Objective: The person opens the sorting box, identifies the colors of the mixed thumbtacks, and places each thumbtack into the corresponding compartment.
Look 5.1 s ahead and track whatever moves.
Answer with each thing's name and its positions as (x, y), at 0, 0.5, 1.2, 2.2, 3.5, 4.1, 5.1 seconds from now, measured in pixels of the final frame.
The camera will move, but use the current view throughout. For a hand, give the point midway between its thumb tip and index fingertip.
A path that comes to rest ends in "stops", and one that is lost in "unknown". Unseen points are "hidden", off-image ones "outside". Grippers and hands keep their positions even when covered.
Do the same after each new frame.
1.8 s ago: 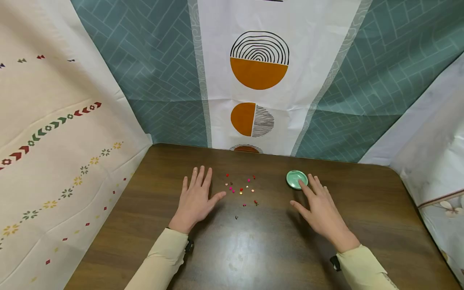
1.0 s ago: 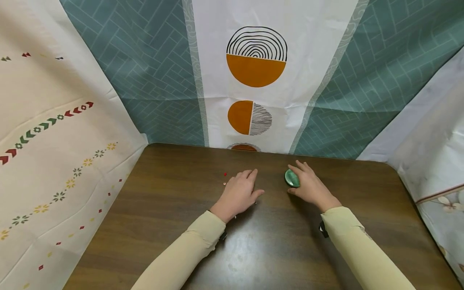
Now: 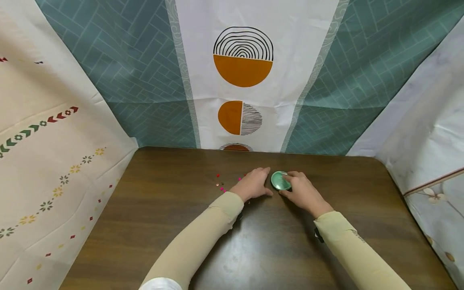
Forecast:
left hand: (270, 181) (277, 182) (275, 184) (273, 188) (273, 188) (258, 173) (216, 187)
right hand: (280, 184) (277, 184) (276, 185) (277, 171) (279, 186) stops

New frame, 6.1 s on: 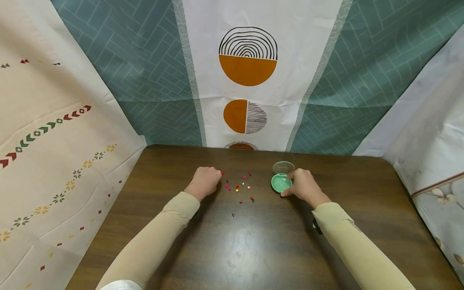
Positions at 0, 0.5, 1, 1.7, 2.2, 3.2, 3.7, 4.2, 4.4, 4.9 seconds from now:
pale pink thumbtack: (220, 179) (243, 172) (271, 176) (279, 182) stops
left hand: (212, 181) (241, 174) (270, 176) (279, 182) (267, 169) (242, 176) stops

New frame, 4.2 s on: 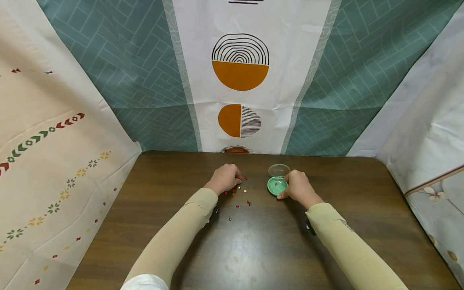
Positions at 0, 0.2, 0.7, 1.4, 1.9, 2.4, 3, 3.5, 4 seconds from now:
pink thumbtack: (240, 180) (240, 180) (242, 178) (267, 178) (272, 181) (274, 185) stops
left hand: (239, 182) (238, 182) (240, 179) (265, 178) (271, 183) (272, 186) (262, 175) (231, 169) (237, 187)

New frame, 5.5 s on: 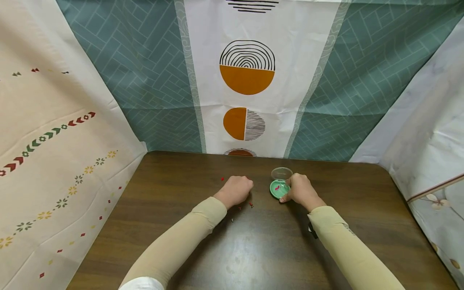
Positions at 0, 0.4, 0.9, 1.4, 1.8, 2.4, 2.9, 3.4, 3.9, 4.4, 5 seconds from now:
shiny pink thumbtack: (249, 191) (250, 190) (249, 191) (251, 189) (257, 180) (262, 179) (272, 181) (278, 185) stops
left hand: (244, 190) (244, 191) (244, 193) (246, 190) (250, 184) (262, 180) (271, 182) (276, 185) (274, 186) (269, 182) (236, 172)

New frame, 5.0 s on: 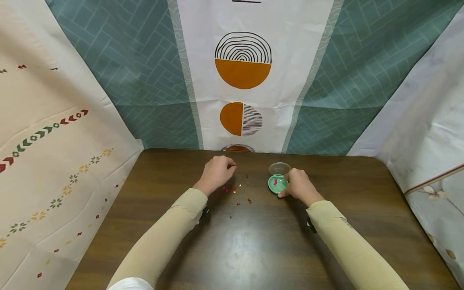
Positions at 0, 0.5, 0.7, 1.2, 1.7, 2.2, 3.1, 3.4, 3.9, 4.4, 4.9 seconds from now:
deep pink thumbtack: (238, 204) (238, 204) (238, 204) (238, 204) (238, 203) (238, 201) (247, 180) (260, 177) (272, 180) (274, 183) (274, 184)
left hand: (234, 168) (229, 196) (231, 202) (236, 208) (236, 204) (237, 202) (245, 182) (258, 176) (270, 179) (271, 182) (270, 177)

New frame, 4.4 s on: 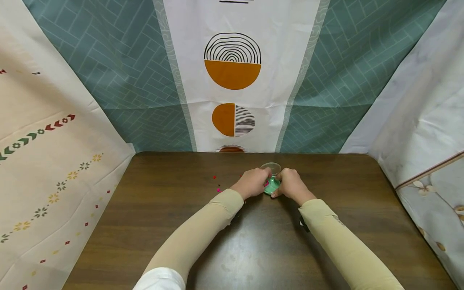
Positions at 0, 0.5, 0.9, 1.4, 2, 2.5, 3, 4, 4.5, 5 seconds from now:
bright pink thumbtack: (218, 190) (218, 190) (218, 190) (218, 190) (218, 190) (219, 191) (219, 192) (239, 176) (259, 176) (265, 181)
left hand: (265, 182) (264, 177) (246, 168) (216, 171) (217, 189) (217, 191) (216, 192) (236, 176) (257, 177) (261, 182)

